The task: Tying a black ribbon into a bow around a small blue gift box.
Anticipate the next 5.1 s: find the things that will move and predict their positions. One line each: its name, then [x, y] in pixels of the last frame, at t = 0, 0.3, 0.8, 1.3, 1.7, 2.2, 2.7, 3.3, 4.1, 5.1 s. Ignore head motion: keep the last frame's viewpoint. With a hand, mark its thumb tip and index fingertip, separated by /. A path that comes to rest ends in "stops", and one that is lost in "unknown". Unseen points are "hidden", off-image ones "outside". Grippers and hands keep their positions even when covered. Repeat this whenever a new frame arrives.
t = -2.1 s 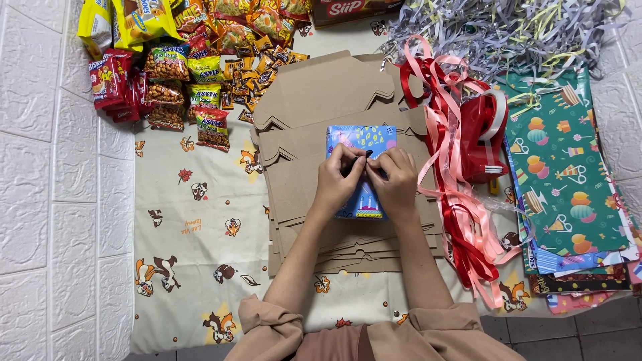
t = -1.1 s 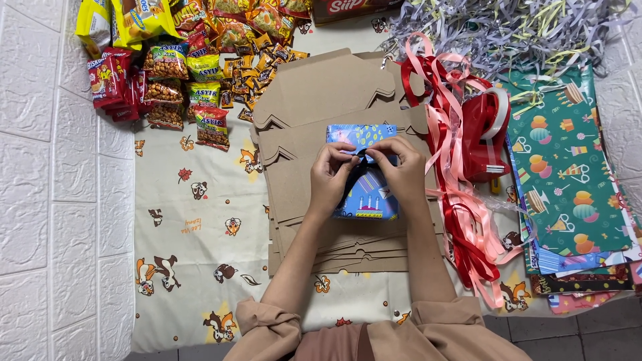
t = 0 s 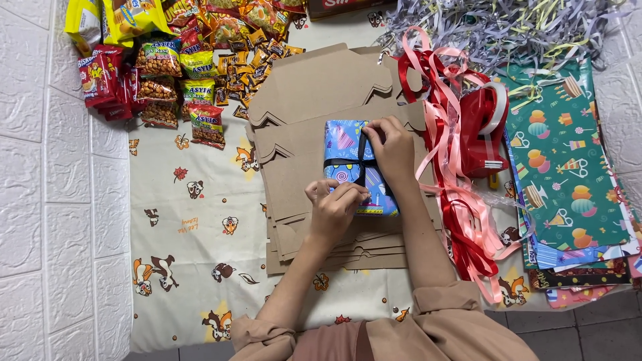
left hand: [365, 190]/[363, 199] [364, 191]/[361, 199] [364, 205]/[358, 192] [372, 202]/[369, 182] [370, 203]/[370, 184] [367, 199]/[370, 195] [350, 154]/[346, 125] [346, 142]/[347, 146] [362, 161]/[359, 158] [356, 191]/[355, 191]
right hand: [365, 128]/[368, 130] [364, 128]/[369, 128] [377, 154]/[379, 148] [377, 150]/[376, 151] [383, 148]/[379, 146] [347, 159]/[359, 150] [353, 156]/[357, 155] [366, 157]/[363, 154] [387, 145]/[383, 139] [358, 161]/[353, 158]

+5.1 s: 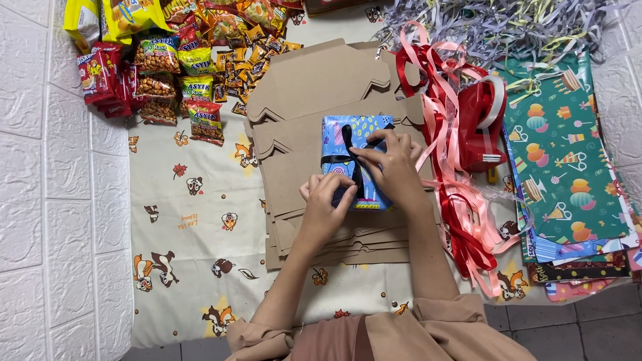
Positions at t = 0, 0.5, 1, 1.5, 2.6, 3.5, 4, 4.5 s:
left hand: [356, 187]/[355, 187] [357, 188]/[356, 189] [342, 169]/[363, 158] [351, 171]/[356, 169] [362, 165]/[364, 157] [342, 155]/[357, 145] [344, 155]/[353, 136] [344, 154]/[349, 134]
right hand: [358, 158]/[353, 154] [360, 156]/[354, 152] [370, 171]/[372, 168] [359, 182]/[363, 179] [379, 173]/[379, 166] [352, 159]/[363, 154] [357, 158]/[365, 161] [364, 156]/[364, 155]

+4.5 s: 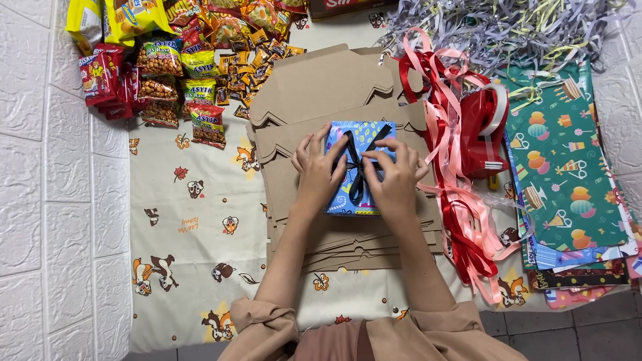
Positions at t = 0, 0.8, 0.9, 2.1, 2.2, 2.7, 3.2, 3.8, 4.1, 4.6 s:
small blue gift box: [360, 167] [360, 167] [360, 167] [360, 167] [360, 167] [355, 169] [350, 148] stops
black ribbon: [359, 164] [359, 165] [359, 166] [362, 163] [361, 163] [355, 166] [350, 146] [345, 144] stops
left hand: [344, 156]/[349, 137] [349, 186]/[343, 183] [342, 184]/[336, 182] [359, 166]/[363, 160] [359, 165]/[363, 160] [339, 149]/[329, 137] [325, 149]/[309, 126] [319, 148]/[305, 125] stops
right hand: [364, 158]/[364, 158] [361, 184]/[368, 174] [364, 180]/[371, 175] [367, 172]/[372, 173] [368, 172]/[373, 173] [377, 156]/[394, 135] [379, 139]/[389, 116] [371, 140]/[382, 115] stops

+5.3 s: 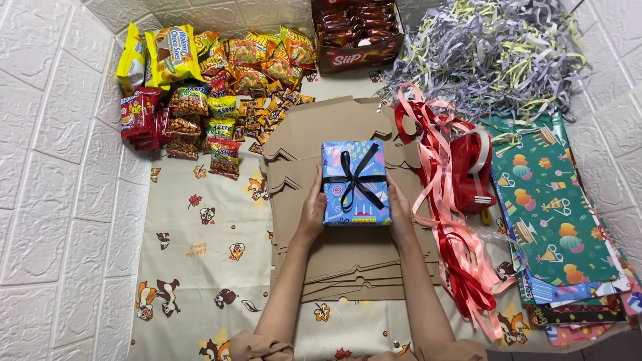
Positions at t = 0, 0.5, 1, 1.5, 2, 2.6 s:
small blue gift box: [355, 183] [351, 185] [372, 171] [295, 181] [180, 209] [160, 211]
black ribbon: [354, 179] [349, 182] [377, 162] [295, 171] [172, 202] [154, 210]
left hand: [325, 192]/[321, 166] [324, 196]/[317, 169] [320, 186]/[324, 168] [346, 195]/[345, 174] [339, 195]/[344, 180] [334, 197]/[343, 193]
right hand: [393, 186]/[387, 171] [374, 205]/[383, 186] [404, 193]/[403, 180] [328, 199]/[332, 181] [193, 220]/[221, 192] [177, 234]/[199, 199]

